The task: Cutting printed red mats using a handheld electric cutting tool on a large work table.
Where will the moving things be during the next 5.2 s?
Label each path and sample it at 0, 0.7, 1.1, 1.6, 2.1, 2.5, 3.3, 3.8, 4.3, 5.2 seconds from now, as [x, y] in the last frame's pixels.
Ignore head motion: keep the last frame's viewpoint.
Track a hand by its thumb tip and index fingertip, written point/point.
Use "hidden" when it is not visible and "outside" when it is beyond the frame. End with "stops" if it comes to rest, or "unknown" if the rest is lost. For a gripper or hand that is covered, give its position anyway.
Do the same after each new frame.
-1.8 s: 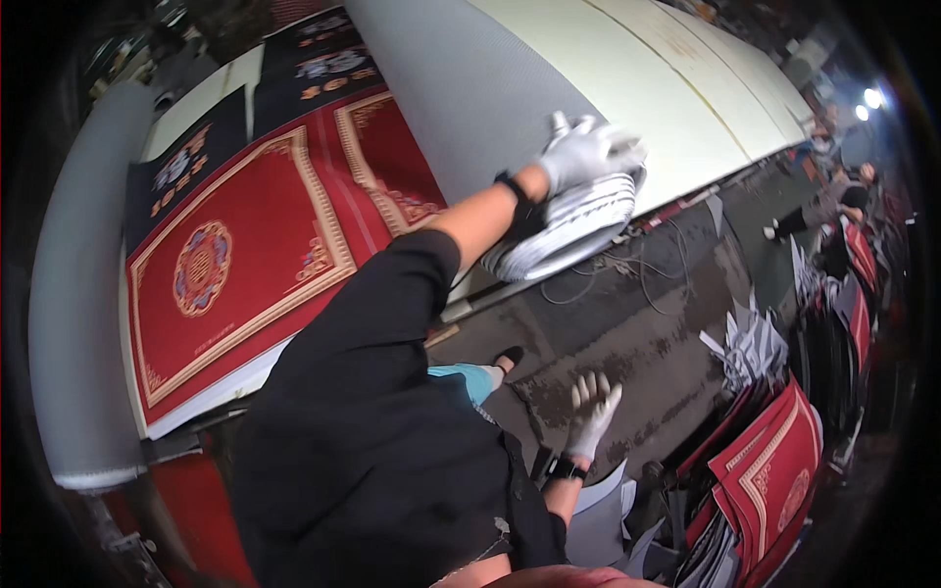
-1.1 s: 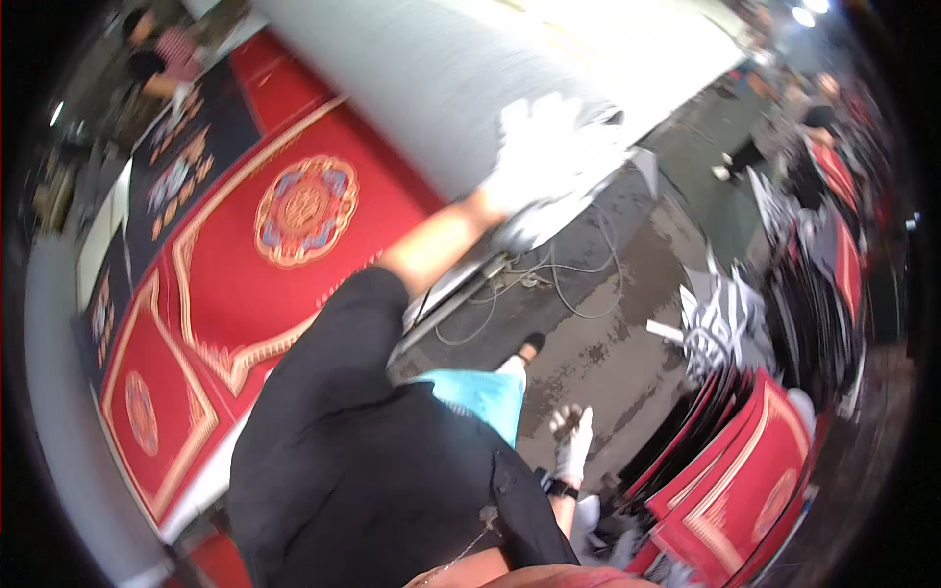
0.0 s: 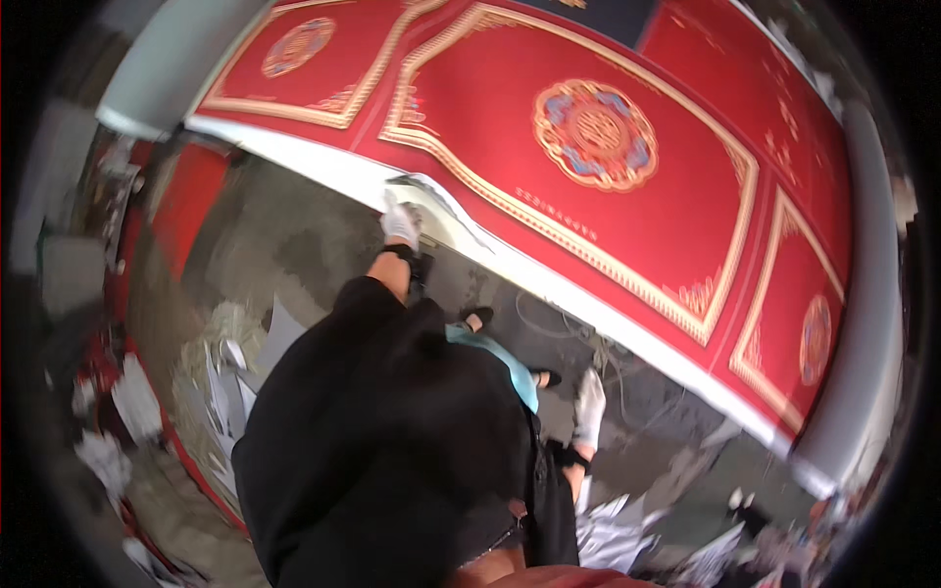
printed red mat sheet: [573, 118] [622, 117] [637, 130] [628, 165] [659, 174] [678, 196] stops
left hand: [391, 190]/[413, 200] [390, 163]/[397, 170] [481, 195]/[494, 205] [575, 243]/[573, 249] [576, 280]/[578, 262] [630, 293]/[634, 256] unknown
right hand: [587, 381]/[589, 369] [542, 439]/[553, 433] [527, 474]/[523, 469] [531, 502]/[526, 495] [535, 464]/[536, 461] [560, 450]/[560, 447] [567, 427]/[566, 426] [559, 433]/[579, 436] [553, 410]/[550, 408] [651, 430]/[634, 435]

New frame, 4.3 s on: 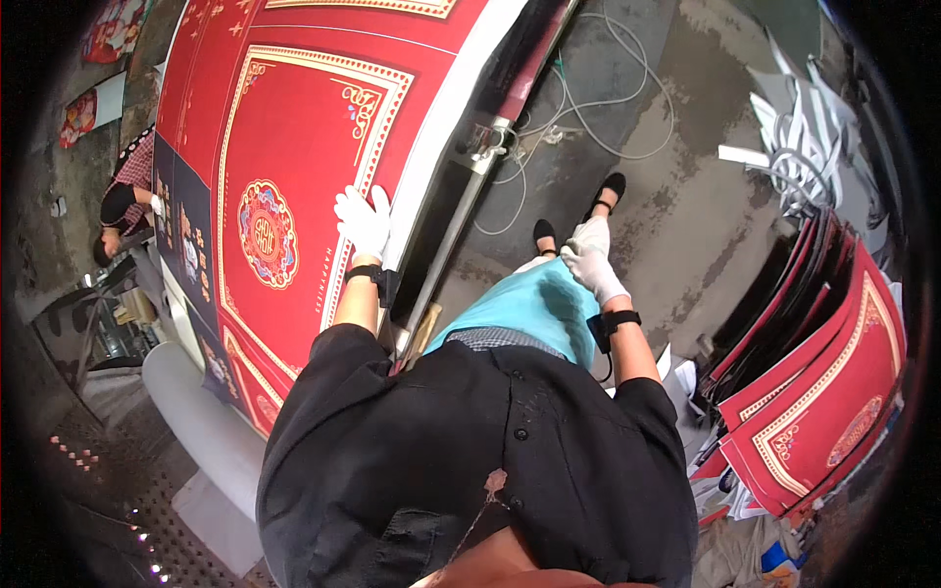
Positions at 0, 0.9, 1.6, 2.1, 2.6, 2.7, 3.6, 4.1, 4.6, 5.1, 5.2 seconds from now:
left hand: [380, 189]/[347, 184] [387, 98]/[363, 100] [383, 95]/[354, 90] [519, 324]/[516, 312] [443, 343]/[441, 334] [499, 340]/[500, 335] [543, 57]/[531, 51] outside outside outside outside
right hand: [560, 252]/[562, 252] [595, 109]/[603, 135] [598, 191]/[604, 194] [630, 279]/[640, 288] [616, 286]/[617, 286] [640, 282]/[643, 279] [752, 167]/[750, 187] [717, 53]/[716, 56] outside [614, 50]/[607, 43] [610, 50]/[602, 43]

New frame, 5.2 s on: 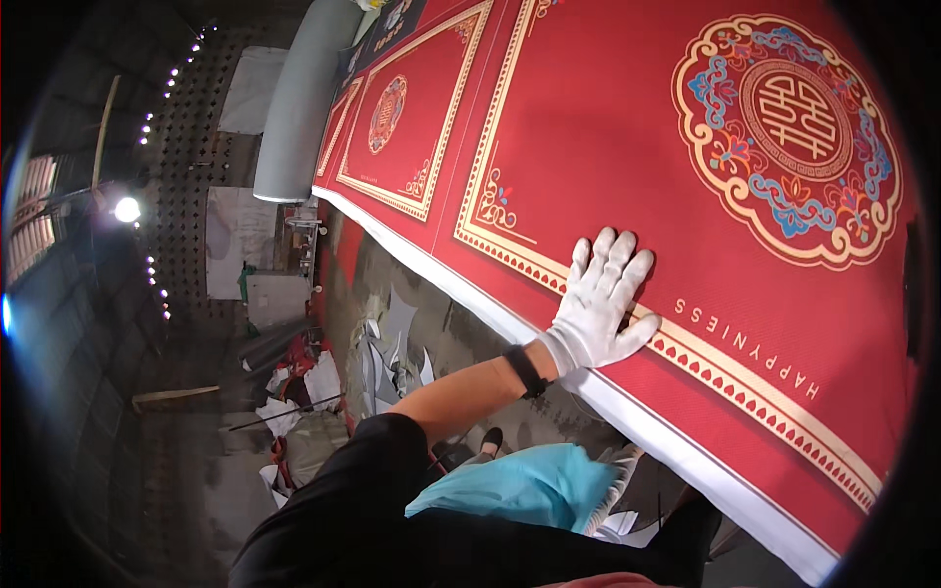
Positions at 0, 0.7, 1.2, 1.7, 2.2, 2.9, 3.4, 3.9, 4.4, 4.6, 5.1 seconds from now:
left hand: [647, 322]/[644, 254] [660, 317]/[655, 250] [720, 420]/[733, 346] [627, 496]/[635, 477] [368, 203]/[418, 189] [652, 157]/[681, 207] [813, 253]/[775, 276] [812, 228]/[772, 256] [816, 243]/[783, 262] [809, 244]/[770, 265] [757, 215]/[739, 205]
right hand: [634, 370]/[638, 363] [666, 406]/[648, 403] outside unknown

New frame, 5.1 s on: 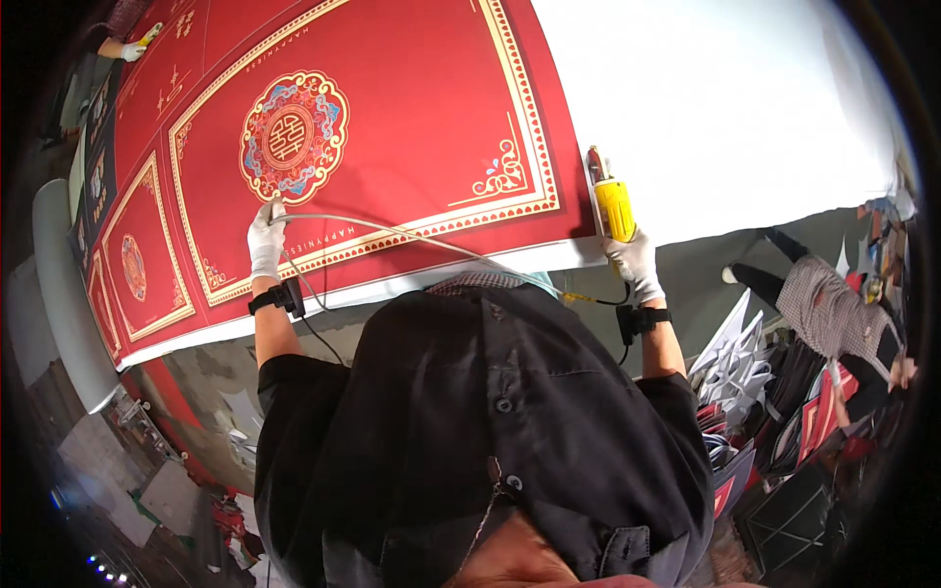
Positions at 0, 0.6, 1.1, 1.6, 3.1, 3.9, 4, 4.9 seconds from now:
yellow electric cutter: [612, 203] [597, 128] [578, 60] outside outside outside outside outside
left hand: [279, 203]/[280, 200] [346, 167]/[341, 155] [377, 49]/[349, 43] [376, 47]/[346, 42] [375, 64]/[349, 52] [546, 11]/[534, 16] [546, 13]/[534, 17] [545, 12]/[527, 20]
right hand: [605, 241]/[608, 225] [589, 163]/[593, 156] [571, 91]/[580, 87] [546, 18]/[556, 19] outside outside outside outside

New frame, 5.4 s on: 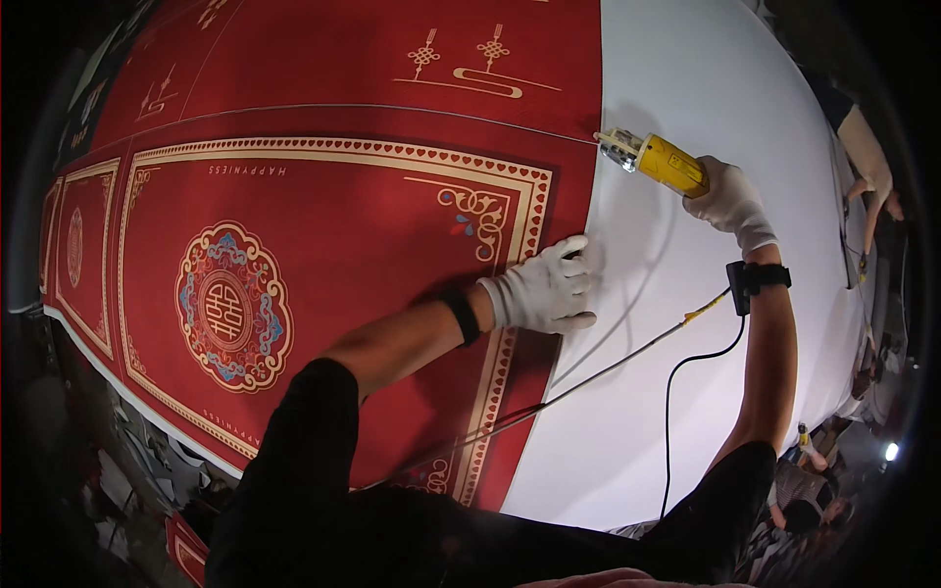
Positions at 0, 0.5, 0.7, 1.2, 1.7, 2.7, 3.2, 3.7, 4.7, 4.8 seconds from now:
yellow electric cutter: [665, 163] [653, 157] [651, 155] [600, 133] [509, 109] [306, 95] [246, 107] [207, 116] [153, 129] [150, 130]
left hand: [587, 322]/[570, 305] [484, 246]/[491, 236] [276, 197]/[276, 184] unknown
right hand: [695, 201]/[694, 172] [688, 191]/[684, 165] [685, 185]/[683, 162] [637, 163]/[632, 130] [540, 135]/[540, 106] [322, 109]/[332, 90] [254, 118]/[264, 99] [210, 126]/[221, 110] [156, 136]/[164, 122] [153, 138]/[161, 123]

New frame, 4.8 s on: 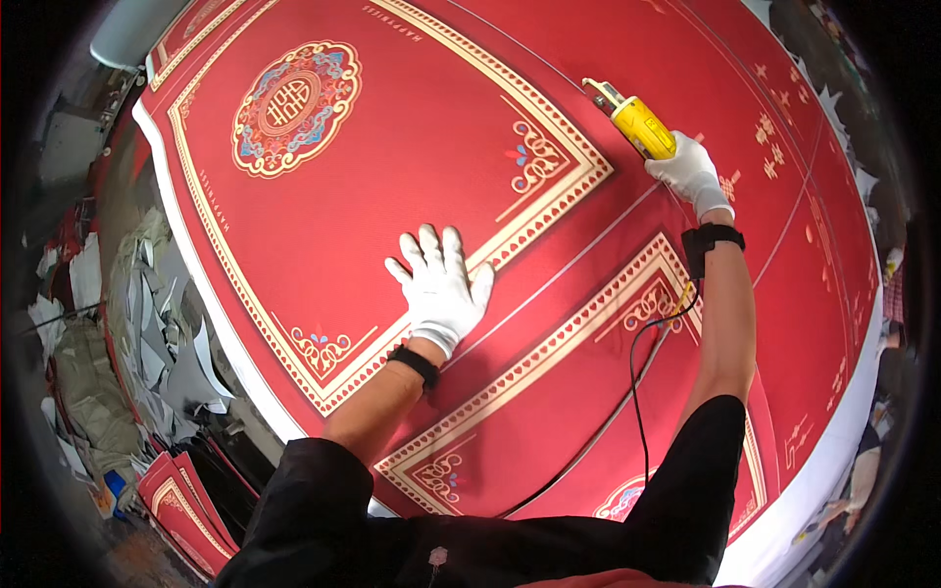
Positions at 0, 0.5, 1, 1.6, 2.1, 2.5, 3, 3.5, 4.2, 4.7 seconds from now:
yellow electric cutter: [638, 123] [581, 64] [515, 14] outside outside outside outside outside outside outside
left hand: [486, 268]/[446, 230] [521, 308]/[495, 248] [321, 43]/[304, 37] [312, 53]/[319, 25] [305, 42]/[301, 19] [306, 44]/[302, 20] [304, 44]/[312, 23] outside stops
right hand: [654, 165]/[665, 147] [596, 98]/[609, 86] [524, 40]/[541, 33] [469, 1]/outside outside outside outside outside outside outside

